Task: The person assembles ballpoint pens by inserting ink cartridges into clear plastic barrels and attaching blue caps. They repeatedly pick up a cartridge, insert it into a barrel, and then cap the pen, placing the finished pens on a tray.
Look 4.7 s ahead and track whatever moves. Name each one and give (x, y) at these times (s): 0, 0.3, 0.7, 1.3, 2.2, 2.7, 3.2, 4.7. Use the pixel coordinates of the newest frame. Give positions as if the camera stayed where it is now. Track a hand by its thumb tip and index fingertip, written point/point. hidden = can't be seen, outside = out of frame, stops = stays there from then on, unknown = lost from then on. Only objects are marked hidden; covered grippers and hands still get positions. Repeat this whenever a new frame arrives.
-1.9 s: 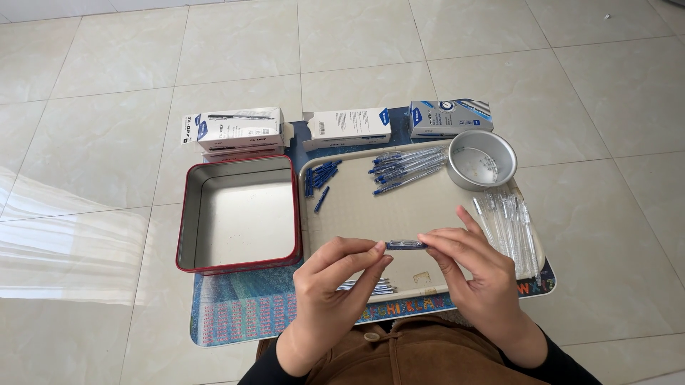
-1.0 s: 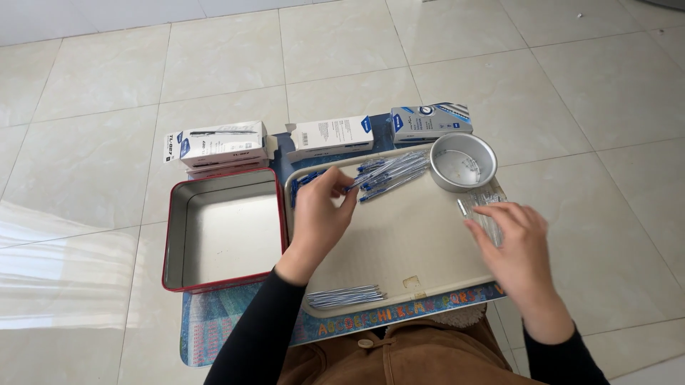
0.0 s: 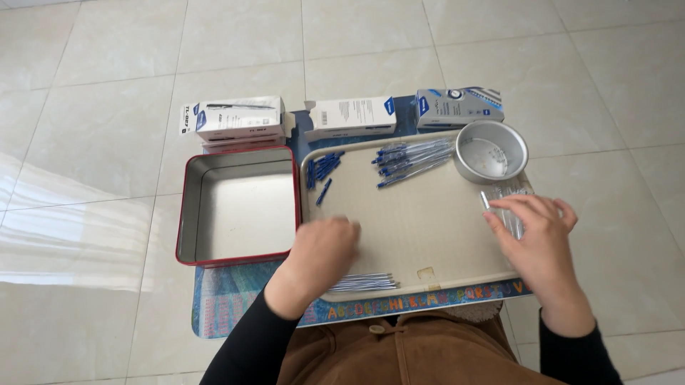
ink cartridge: hidden hidden (367, 277) (363, 242) (371, 252) (363, 240) (420, 278) (393, 263)
small metal spring: hidden hidden hidden hidden hidden hidden (441, 238) (410, 234)
left hand: (338, 244)/(343, 248) (357, 295)/(351, 289) (361, 281)/(357, 285) (357, 249)/(353, 254) (366, 258)/(361, 260) (363, 253)/(368, 240) (417, 299)/(424, 279) (390, 278)/(397, 262)
right hand: (487, 218)/(492, 208) (512, 168)/(509, 158) (492, 149)/(475, 150) (500, 143)/(498, 151) (475, 159)/(471, 159) (497, 151)/(491, 141) (448, 233)/(438, 233) (457, 250)/(459, 229)

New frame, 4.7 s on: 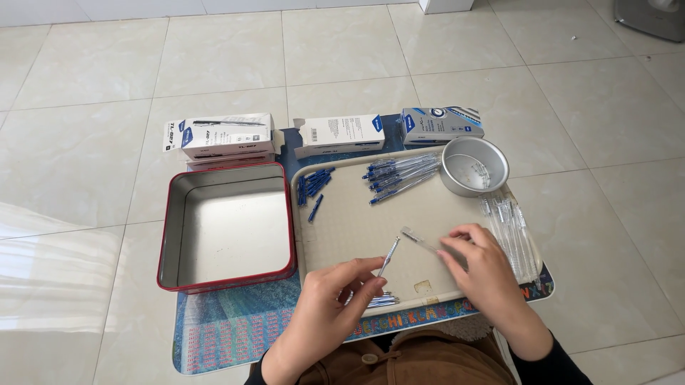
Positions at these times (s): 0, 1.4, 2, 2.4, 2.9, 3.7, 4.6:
ink cartridge: (382, 268) (371, 251) hidden hidden hidden hidden hidden
clear plastic pen barrel: (432, 247) (420, 250) (456, 236) (416, 245) (421, 248) (417, 253) (410, 260)
blue pen cap: (316, 207) (316, 207) (316, 207) (319, 200) (373, 245) (369, 259) (388, 262)
left hand: (380, 283)/(386, 267) (336, 251)/(356, 245) (308, 215)/(304, 206) (311, 217)/(309, 218) (357, 257)/(352, 257) (352, 268)/(350, 268) (378, 273)/(374, 262)
right hand: (439, 257)/(439, 238) (423, 256)/(422, 249) (445, 246)/(447, 236) (415, 253)/(414, 246) (419, 254)/(418, 248) (418, 258)/(417, 252) (418, 258)/(414, 256)

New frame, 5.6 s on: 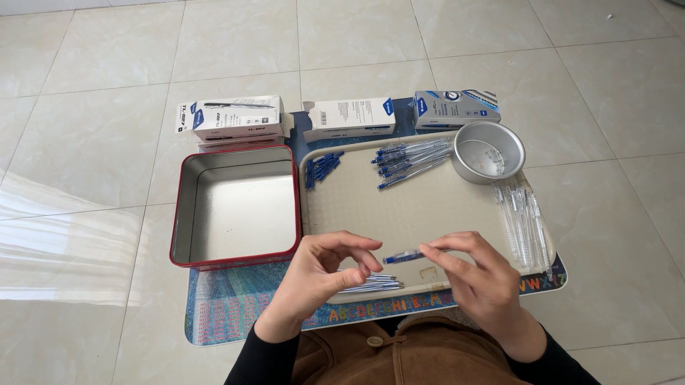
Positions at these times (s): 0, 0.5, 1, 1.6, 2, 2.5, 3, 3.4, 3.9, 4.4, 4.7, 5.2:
clear plastic pen barrel: (422, 253) (419, 263) (416, 260) (415, 263) (416, 249) (404, 157) hidden hidden hidden hidden hidden hidden
ink cartridge: hidden hidden hidden hidden hidden hidden hidden hidden (348, 272) (411, 287) stops
small metal spring: hidden hidden hidden hidden hidden hidden hidden hidden hidden (467, 235) (458, 244) (456, 251)
left hand: (368, 274)/(380, 250) (380, 270)/(392, 262) (372, 267)/(389, 254) (371, 277)/(389, 244) (390, 248)/(392, 245) (371, 171)/(373, 167) (300, 195)/(298, 176) (330, 277)/(323, 274) (331, 275)/(324, 280) (394, 304)/(408, 289) (395, 307)/(411, 292) (395, 309)/(410, 295)
right hand: (446, 252)/(424, 247) (424, 265)/(421, 246) (438, 260)/(418, 254) (435, 265)/(414, 260) (430, 254)/(424, 235) (533, 212)/(551, 194) (523, 201)/(529, 186) (478, 158)/(478, 161) (468, 165)/(469, 158) (469, 234)/(463, 229) (461, 242)/(455, 237) (462, 248)/(456, 241)

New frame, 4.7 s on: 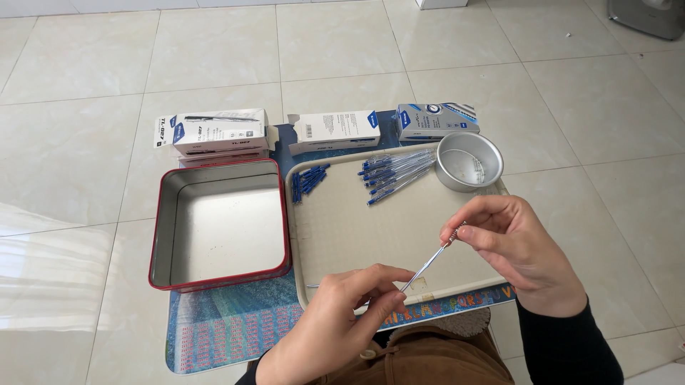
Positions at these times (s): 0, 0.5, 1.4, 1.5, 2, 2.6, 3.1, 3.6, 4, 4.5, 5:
ink cartridge: (413, 279) (415, 281) (409, 280) (408, 281) (406, 281) (403, 275) (267, 302) (204, 266) (257, 254) (301, 280) (291, 279)
clear plastic pen barrel: hidden hidden hidden hidden (482, 215) (498, 199) (557, 160) (465, 295) (545, 237) (514, 200) (531, 225)
clear plastic pen barrel: hidden hidden hidden hidden hidden hidden hidden hidden (528, 232) (488, 200) (517, 229)
small metal spring: (454, 235) (452, 242) (437, 253) (437, 254) (434, 255) (430, 252) (367, 243) (303, 234) (251, 227) (305, 250) (294, 252)
left hand: (400, 297)/(414, 281) (400, 298)/(414, 284) (395, 297)/(408, 282) (395, 297)/(407, 282) (392, 298)/(404, 282) (390, 293)/(401, 278) (274, 307)/(254, 317) (232, 277)/(238, 265) (259, 271)/(267, 256) (301, 296)/(309, 282) (292, 298)/(297, 283)
right hand: (456, 234)/(451, 229) (457, 240)/(452, 233) (484, 223)/(495, 218) (480, 223)/(491, 221) (466, 227)/(475, 219) (507, 209)/(513, 185) (539, 168)/(539, 185) (460, 306)/(455, 314) (505, 255)/(508, 256) (484, 223)/(521, 235) (509, 253)/(539, 266)

